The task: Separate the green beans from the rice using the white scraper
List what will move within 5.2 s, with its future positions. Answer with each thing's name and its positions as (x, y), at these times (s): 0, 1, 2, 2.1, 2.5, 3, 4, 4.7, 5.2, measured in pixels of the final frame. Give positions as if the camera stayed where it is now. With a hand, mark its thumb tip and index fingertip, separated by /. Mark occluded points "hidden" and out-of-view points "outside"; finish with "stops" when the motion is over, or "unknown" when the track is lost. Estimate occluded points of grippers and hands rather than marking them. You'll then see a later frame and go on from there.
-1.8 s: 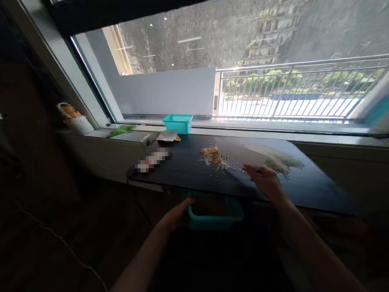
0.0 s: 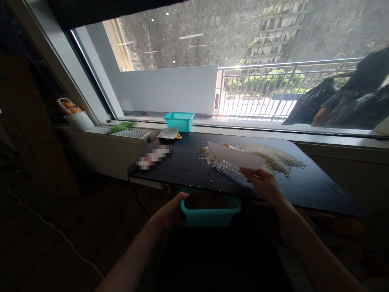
white slotted scraper: (234, 160) (237, 164) (234, 164) (245, 163) (242, 158) (236, 156) (237, 162) (241, 166) (236, 170)
teal plastic tub with beans: (210, 208) (210, 210) (213, 211) (213, 211) (212, 211) (212, 211) (212, 210) (216, 211) (224, 217)
left hand: (188, 193)/(194, 200) (188, 192)/(194, 200) (192, 198)/(196, 201) (192, 197)/(196, 201) (191, 197)/(196, 201) (191, 197)/(196, 200) (191, 195)/(196, 201) (194, 195)/(199, 202) (199, 197)/(206, 205)
right hand: (241, 169)/(241, 171) (245, 174)/(244, 176) (238, 176)/(235, 177) (249, 173)/(247, 174) (246, 166)/(245, 171) (243, 165)/(242, 170) (246, 172)/(243, 174) (250, 176)/(249, 180) (248, 181)/(246, 182)

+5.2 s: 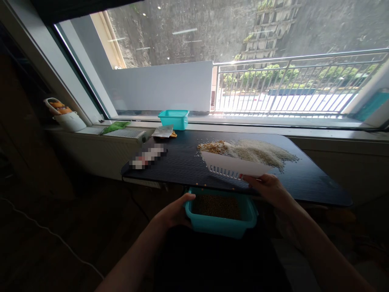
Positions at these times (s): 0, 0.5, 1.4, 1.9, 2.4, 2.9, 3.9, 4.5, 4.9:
white slotted scraper: (231, 166) (211, 168) (231, 151) (224, 148) (220, 152) (218, 157) (240, 154) (243, 159) (240, 173)
teal plastic tub with beans: (220, 213) (210, 209) (209, 208) (210, 208) (209, 208) (210, 208) (216, 205) stops
left hand: (195, 195)/(202, 201) (186, 193)/(194, 198) (189, 196)/(193, 201) (188, 196)/(193, 199) (187, 195)/(192, 196) (189, 194)/(194, 198) (195, 190)/(200, 196) stops
right hand: (242, 177)/(240, 177) (223, 177)/(220, 175) (239, 158)/(239, 163) (229, 156)/(231, 162) (228, 160)/(229, 164) (228, 164)/(228, 168) (250, 163)/(249, 165) (254, 167)/(254, 170) (251, 180)/(254, 185)

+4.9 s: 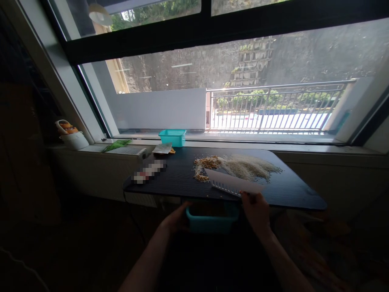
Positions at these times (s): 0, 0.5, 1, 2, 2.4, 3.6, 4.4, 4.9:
white slotted scraper: (232, 184) (220, 168) (213, 166) (209, 170) (203, 167) (196, 175) (222, 166) (218, 170)
teal plastic tub with beans: (211, 217) (208, 217) (206, 217) (204, 217) (203, 216) (203, 216) (210, 218) (207, 218)
left hand: (191, 201)/(196, 208) (187, 202)/(192, 208) (185, 202)/(191, 208) (183, 202)/(189, 208) (182, 202)/(189, 207) (181, 202)/(188, 208) (188, 204)/(192, 209) (186, 204)/(191, 209)
right hand: (242, 190)/(245, 194) (231, 177)/(233, 180) (226, 173)/(227, 174) (221, 174)/(223, 177) (216, 171)/(219, 173) (208, 178)/(210, 179) (230, 174)/(232, 176) (228, 177)/(230, 179)

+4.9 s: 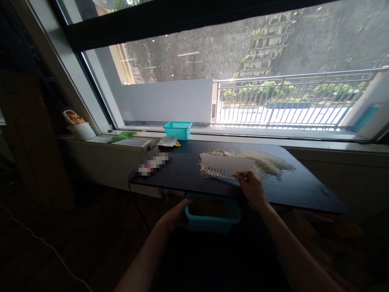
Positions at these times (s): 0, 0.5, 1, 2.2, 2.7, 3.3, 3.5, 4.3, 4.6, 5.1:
white slotted scraper: (225, 165) (221, 164) (223, 166) (224, 166) (233, 163) (226, 161) (225, 163) (228, 164) (230, 164) (233, 165)
right hand: (236, 173)/(238, 175) (233, 171)/(234, 172) (233, 172)/(234, 174) (235, 173)/(237, 173) (242, 170)/(244, 171) (237, 169)/(238, 170) (236, 170)/(238, 172) (239, 172)/(239, 172) (242, 171)/(242, 172) (246, 173)/(244, 174)

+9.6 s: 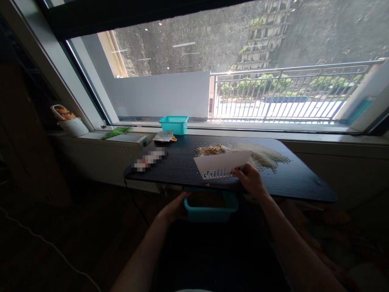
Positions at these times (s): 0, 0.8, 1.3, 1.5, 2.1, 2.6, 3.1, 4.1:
white slotted scraper: (221, 164) (226, 157) (224, 157) (221, 158) (223, 158) (220, 161) (218, 163) (229, 155)

